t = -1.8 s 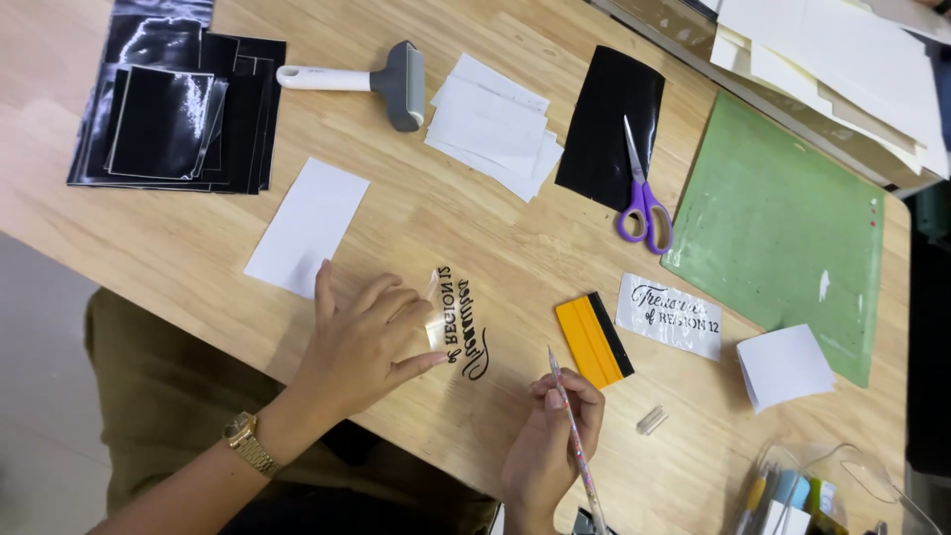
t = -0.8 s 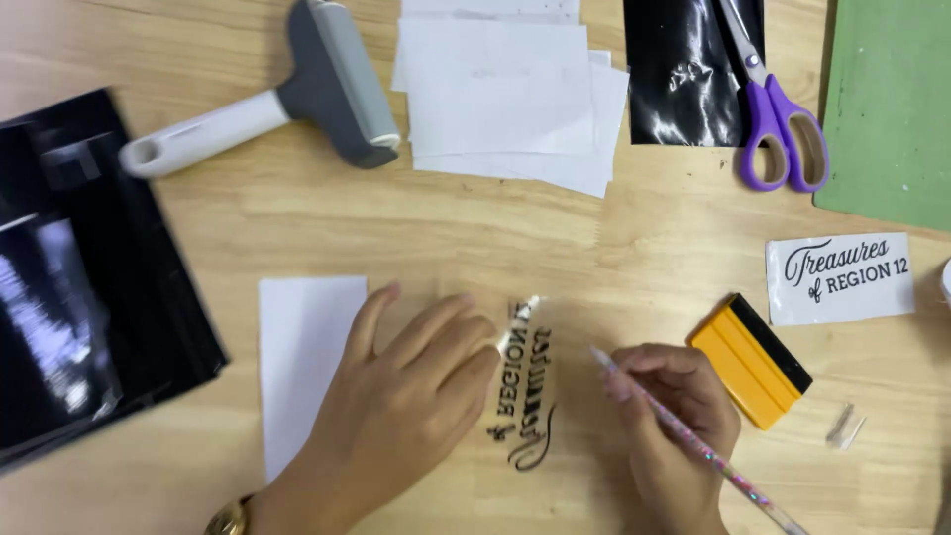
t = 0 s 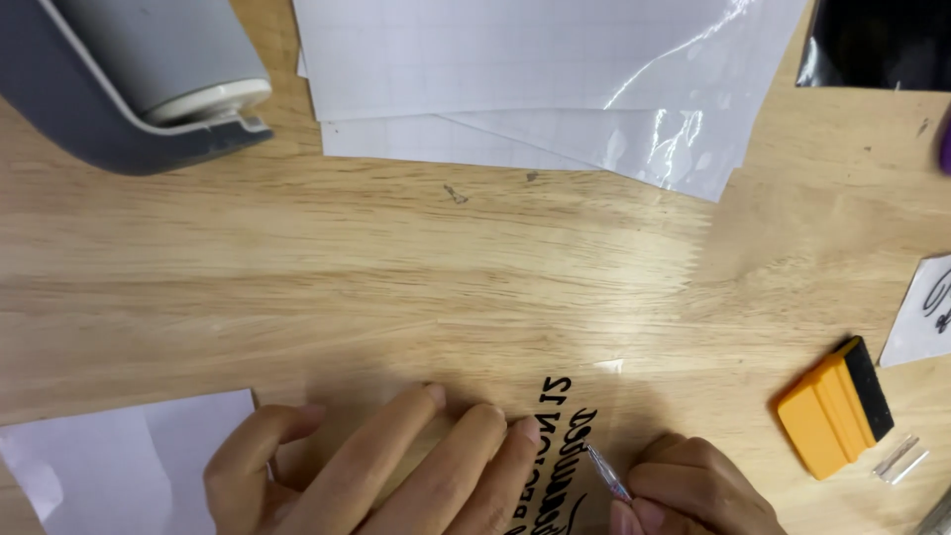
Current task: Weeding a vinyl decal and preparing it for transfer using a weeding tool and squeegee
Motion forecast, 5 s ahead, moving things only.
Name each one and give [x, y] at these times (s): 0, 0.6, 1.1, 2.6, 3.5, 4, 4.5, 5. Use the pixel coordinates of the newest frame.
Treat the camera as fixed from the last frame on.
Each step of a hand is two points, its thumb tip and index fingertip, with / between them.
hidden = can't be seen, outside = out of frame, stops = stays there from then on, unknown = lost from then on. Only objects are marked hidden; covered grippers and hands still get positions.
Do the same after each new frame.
glittery weeding pen: [614, 484] [627, 514] outside [626, 518] [617, 506] [627, 508] [639, 507] [632, 503]
clear decal sheet with black lettering: [553, 461] [558, 491] [568, 503] [563, 480] [569, 475] stops
left hand: [412, 427]/[448, 400] [512, 417]/[529, 451] [510, 436]/[521, 452] [514, 397]/[499, 443] [501, 402]/[482, 426] [503, 406]/[493, 431] [509, 413]/[507, 435] [511, 428]/[511, 423]
right hand: [612, 499]/[618, 493] [608, 502]/[625, 512] [608, 507]/[637, 523] [613, 508]/[622, 512] [607, 504]/[616, 499] [625, 515]/[618, 513] [645, 515]/[635, 517] [625, 502]/[626, 498]

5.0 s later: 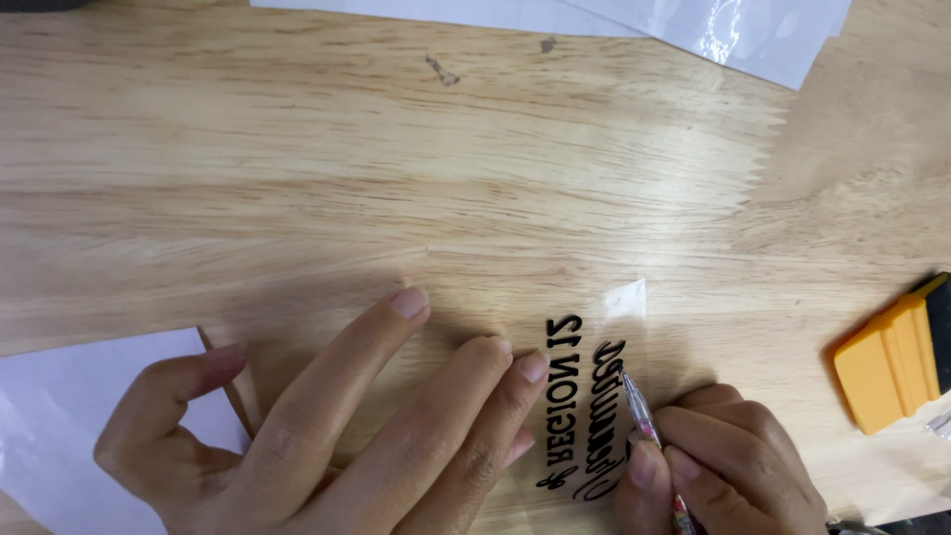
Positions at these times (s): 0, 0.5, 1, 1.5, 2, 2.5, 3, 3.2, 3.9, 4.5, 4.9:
glittery weeding pen: [654, 449] [653, 444] [662, 440] [658, 438] [680, 441] outside outside outside outside outside outside
clear decal sheet with black lettering: [581, 410] [580, 408] [581, 406] [581, 403] [581, 404] [582, 491] [603, 526] [606, 527] [599, 524] outside outside
left hand: [511, 361]/[512, 356] [516, 357]/[510, 353] [508, 355]/[505, 349] [512, 355]/[499, 339] [504, 356]/[506, 354] [497, 426]/[498, 415] [534, 493]/[557, 469] [544, 499]/[535, 484] [527, 492]/[535, 480] [527, 522]/[563, 495] outside/[565, 533]
right hand: [645, 447]/[646, 443] [644, 446]/[648, 446] [648, 433]/[636, 445] [648, 434]/[643, 447] [667, 422]/[660, 439] [812, 441]/[858, 500] outside outside outside outside outside

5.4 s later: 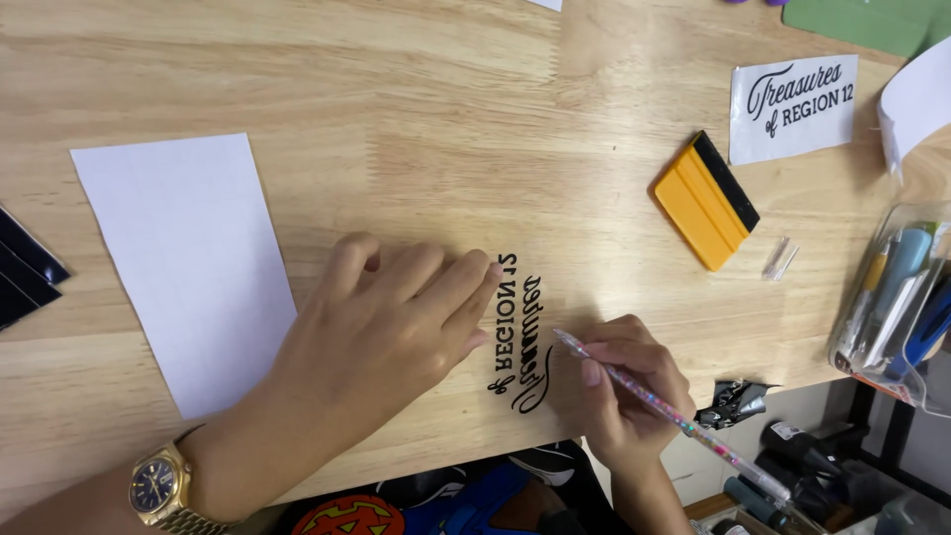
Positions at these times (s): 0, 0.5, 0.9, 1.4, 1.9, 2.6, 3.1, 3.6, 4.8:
glittery weeding pen: [684, 425] [688, 394] [695, 398] [657, 418] [608, 430] [565, 414] [564, 406] [550, 404] [579, 405]
clear decal sheet with black lettering: [517, 333] [520, 319] [516, 293] [508, 308] [511, 315] [495, 289] [490, 285] stops
left hand: [485, 306]/[481, 263] [483, 351]/[484, 254] [490, 319]/[450, 268] [469, 272]/[442, 279] [441, 280]/[455, 313] [462, 286]/[456, 323] [457, 285]/[454, 319] [457, 283]/[454, 317] [454, 279]/[458, 296]
right hand: [588, 359]/[593, 357] [606, 342]/[609, 339] [616, 346]/[618, 344] [571, 346]/[579, 348] [548, 357]/[559, 359] [544, 379]/[557, 380] [541, 365]/[554, 370] [533, 365]/[541, 368] [559, 366]/[575, 376]

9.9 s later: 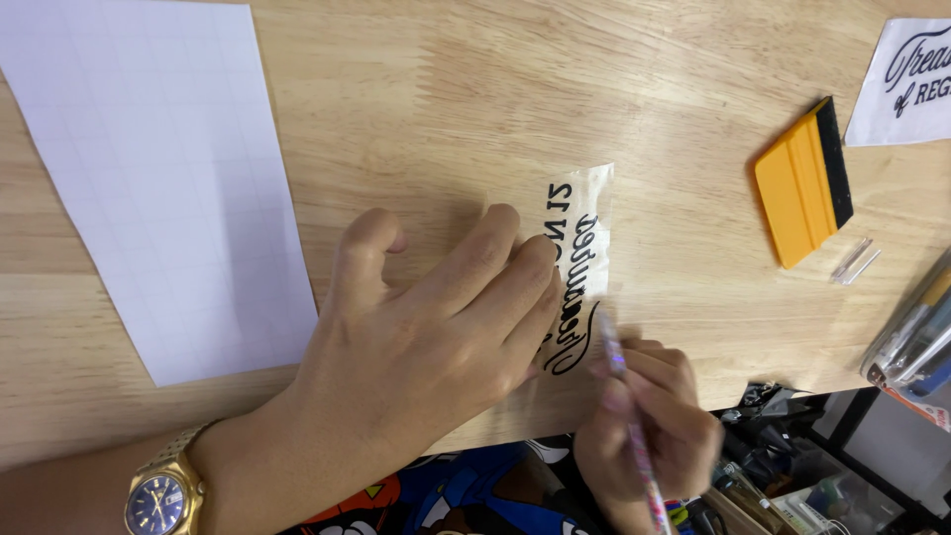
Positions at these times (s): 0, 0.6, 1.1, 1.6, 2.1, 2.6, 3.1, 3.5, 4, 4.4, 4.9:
glittery weeding pen: [633, 424] [644, 354] [635, 355] [796, 400] [851, 448] [846, 445] [726, 491] [622, 466] [597, 448] [580, 445] [589, 438]
clear decal sheet with black lettering: [565, 276] [555, 295] [546, 307] [555, 304] [556, 299] [558, 302] [560, 293] [563, 285] stops
left hand: [523, 259]/[509, 285] [515, 277]/[504, 297] [514, 296]/[515, 289] [508, 363]/[517, 284] [516, 371]/[489, 302] [518, 370]/[487, 309] [524, 367]/[509, 287] [520, 354]/[518, 266] [513, 288]/[510, 269] [507, 270]/[510, 266] [508, 280]/[513, 259]
right hand: [620, 384]/[636, 383] [584, 304]/[599, 333] [615, 309]/[610, 352] [737, 346]/[765, 403] [828, 403]/[831, 435] [789, 414]/[804, 418] [742, 486]/[695, 384] [604, 401]/[600, 398] [590, 389]/[584, 388] [578, 388]/[575, 385] [584, 389]/[590, 381]

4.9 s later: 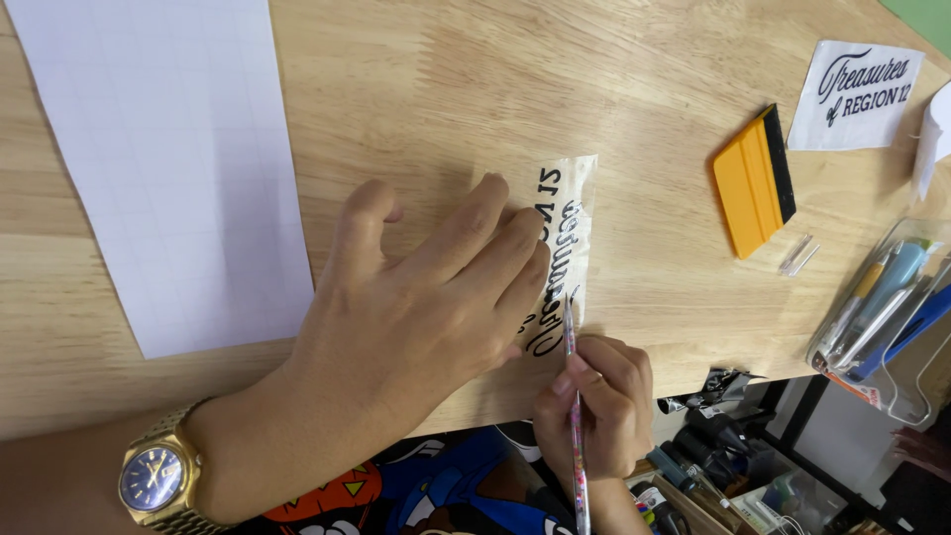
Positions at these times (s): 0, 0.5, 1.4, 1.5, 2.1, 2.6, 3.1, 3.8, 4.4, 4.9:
glittery weeding pen: [575, 416] [570, 420] [567, 417] [571, 414] [569, 417] [572, 415] [574, 415] [578, 415] [583, 412] [613, 399]
left hand: [504, 259]/[508, 240] [511, 296]/[514, 236] [506, 302]/[518, 232] [510, 303]/[518, 232] [509, 307]/[520, 231] [511, 311]/[520, 232] [508, 314]/[520, 233] [509, 308]/[519, 236] [505, 313]/[513, 235] [501, 345]/[525, 235]
right hand: [570, 370]/[576, 362] [565, 371]/[563, 368] [565, 369]/[565, 367] [567, 368]/[570, 367] [561, 371]/[565, 366] [567, 369]/[570, 363] [569, 371]/[571, 366] [572, 369]/[573, 364] [582, 360]/[583, 361] [617, 343]/[609, 339]

